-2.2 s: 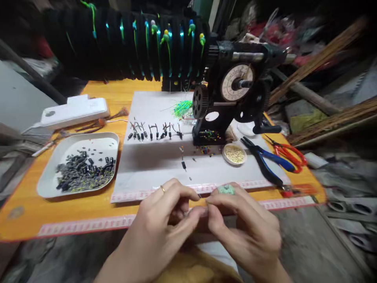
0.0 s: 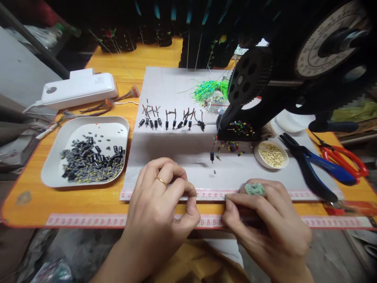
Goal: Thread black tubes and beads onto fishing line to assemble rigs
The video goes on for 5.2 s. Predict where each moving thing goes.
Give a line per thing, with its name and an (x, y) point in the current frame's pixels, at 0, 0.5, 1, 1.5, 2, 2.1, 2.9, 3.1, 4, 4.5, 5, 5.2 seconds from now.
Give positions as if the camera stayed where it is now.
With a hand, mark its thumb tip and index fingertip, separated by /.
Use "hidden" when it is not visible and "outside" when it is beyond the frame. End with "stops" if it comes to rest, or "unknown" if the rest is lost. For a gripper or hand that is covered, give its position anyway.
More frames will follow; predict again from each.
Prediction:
fishing line rig with black tube and beads: (212, 156) (210, 156) (209, 157) (209, 157) (208, 157) (209, 157) (211, 157) (211, 157) (278, 230) (250, 211) (261, 210) (251, 222)
left hand: (185, 192)/(189, 198) (205, 204)/(217, 224) (206, 196)/(219, 211) (211, 203)/(219, 203) (185, 192)/(191, 197) (184, 192)/(189, 197) stops

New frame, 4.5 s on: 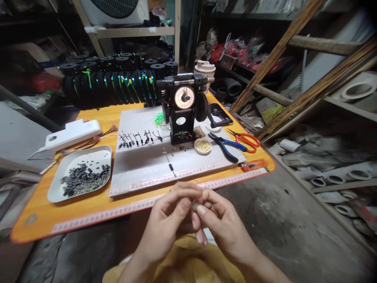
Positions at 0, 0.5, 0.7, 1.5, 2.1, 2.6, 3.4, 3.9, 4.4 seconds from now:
red-handled scissors: (246, 140) (246, 140) (246, 140) (222, 239) (221, 240) (257, 231) (244, 140) stops
fishing line rig with black tube and beads: (171, 167) (177, 166) (172, 172) (169, 173) (167, 175) (165, 174) (164, 172) (163, 168) (165, 149)
left hand: (190, 195)/(199, 197) (191, 181)/(190, 191) (187, 184)/(187, 195) (176, 191)/(189, 201) (174, 194)/(186, 203) (171, 192)/(181, 202) (179, 199)/(185, 192) (176, 203)/(190, 224) (145, 141)/(144, 130)
right hand: (195, 205)/(196, 212) (193, 227)/(188, 239) (242, 161)/(234, 162) (205, 257)/(184, 233) (201, 260)/(179, 236) (228, 221)/(216, 208) (151, 165)/(153, 174) (153, 154)/(163, 166) (161, 156)/(162, 168)

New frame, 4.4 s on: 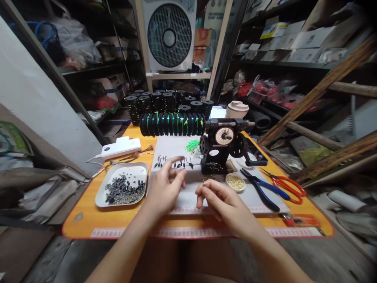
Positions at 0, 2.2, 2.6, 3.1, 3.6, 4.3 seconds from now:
fishing line rig with black tube and beads: (204, 181) (191, 187) (187, 187) stops
left hand: (188, 170)/(185, 158) (133, 192)/(131, 194) (169, 229)/(167, 231) (173, 238)/(168, 231) (174, 238)/(168, 234) (180, 244)/(169, 228)
right hand: (201, 188)/(198, 198) (182, 227)/(177, 235) (183, 242)/(186, 258) (186, 257)/(191, 270) (185, 257)/(191, 268) (183, 252)/(190, 264)

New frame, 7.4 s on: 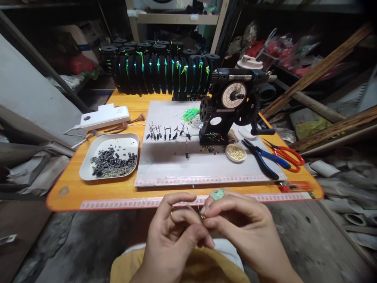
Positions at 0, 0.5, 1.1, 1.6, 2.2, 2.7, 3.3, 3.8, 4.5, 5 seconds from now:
fishing line rig with black tube and beads: (187, 156) (192, 155) (192, 155) (191, 160) (189, 163) (189, 165) (188, 165) (200, 166) (200, 164) (198, 163)
small gold swivel: (203, 217) (201, 219) (202, 228) hidden hidden hidden (199, 203) (216, 200) (215, 187) (221, 188)
left hand: (206, 224)/(192, 202) (203, 228)/(189, 206) (206, 240)/(196, 225) (187, 204)/(196, 207) (195, 211)/(187, 200) (202, 223)/(213, 218) (189, 203)/(191, 216) (209, 200)/(225, 181) (209, 189)/(213, 192) (227, 215)/(224, 176)
right hand: (201, 220)/(207, 221) (201, 221)/(205, 224) (207, 225)/(203, 234) (228, 240)/(227, 256) (203, 203)/(209, 205) (198, 204)/(209, 204) (211, 211)/(211, 206) (227, 206)/(232, 204) (225, 192)/(224, 187) (235, 194)/(233, 192)

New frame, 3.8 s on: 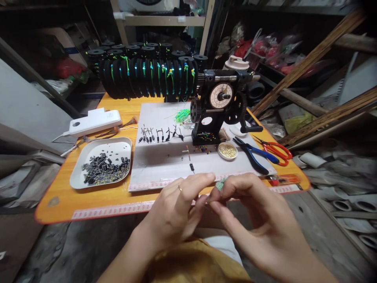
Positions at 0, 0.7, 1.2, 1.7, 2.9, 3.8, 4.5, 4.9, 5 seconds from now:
fishing line rig with black tube and beads: (191, 167) (191, 165) (189, 164) (189, 165) (170, 167) (174, 168) (173, 168) (178, 169) (179, 169)
small gold swivel: (207, 200) (206, 187) (211, 188) (206, 189) (193, 187) (195, 190) (195, 191) (198, 195) (197, 194)
left hand: (202, 201)/(214, 181) (200, 189)/(204, 193) (219, 214)/(214, 176) (201, 191)/(205, 198) (185, 188)/(192, 196) (186, 190)/(194, 199) (185, 189)/(195, 197) (189, 193)/(197, 202) (186, 191)/(195, 200)
right hand: (219, 205)/(222, 203) (216, 191)/(214, 187) (225, 193)/(222, 191) (217, 193)/(218, 191) (215, 190)/(217, 185) (217, 191)/(211, 198) (214, 190)/(215, 197) (222, 191)/(213, 196) (220, 191)/(211, 198)

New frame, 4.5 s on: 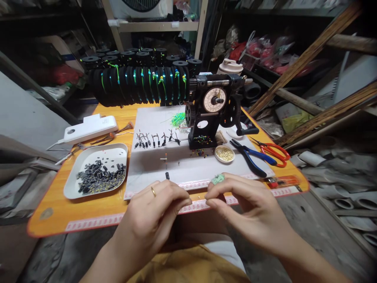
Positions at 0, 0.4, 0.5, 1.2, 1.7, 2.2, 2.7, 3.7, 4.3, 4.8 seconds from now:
fishing line rig with black tube and beads: (167, 175) (173, 177) (174, 177) (170, 174) (175, 175) (166, 175) (170, 177) (166, 174) (175, 176) (170, 176)
small gold swivel: (190, 199) (193, 203) (192, 203) (188, 200) (193, 201) (184, 198) (188, 204) (190, 190) hidden hidden
left hand: (180, 197)/(190, 206) (183, 201)/(192, 211) (181, 200)/(190, 209) (177, 197)/(186, 207) (182, 199)/(190, 209) (175, 196)/(182, 206) (177, 201)/(186, 211) (180, 191)/(187, 194) (185, 196)/(194, 196) (181, 194)/(183, 200)
right hand: (209, 197)/(210, 205) (217, 198)/(208, 204) (215, 198)/(207, 206) (204, 194)/(207, 198) (205, 205)/(211, 206) (205, 193)/(209, 197) (197, 204)/(184, 197) (203, 193)/(194, 194) (202, 195)/(196, 195) (192, 193)/(186, 196)

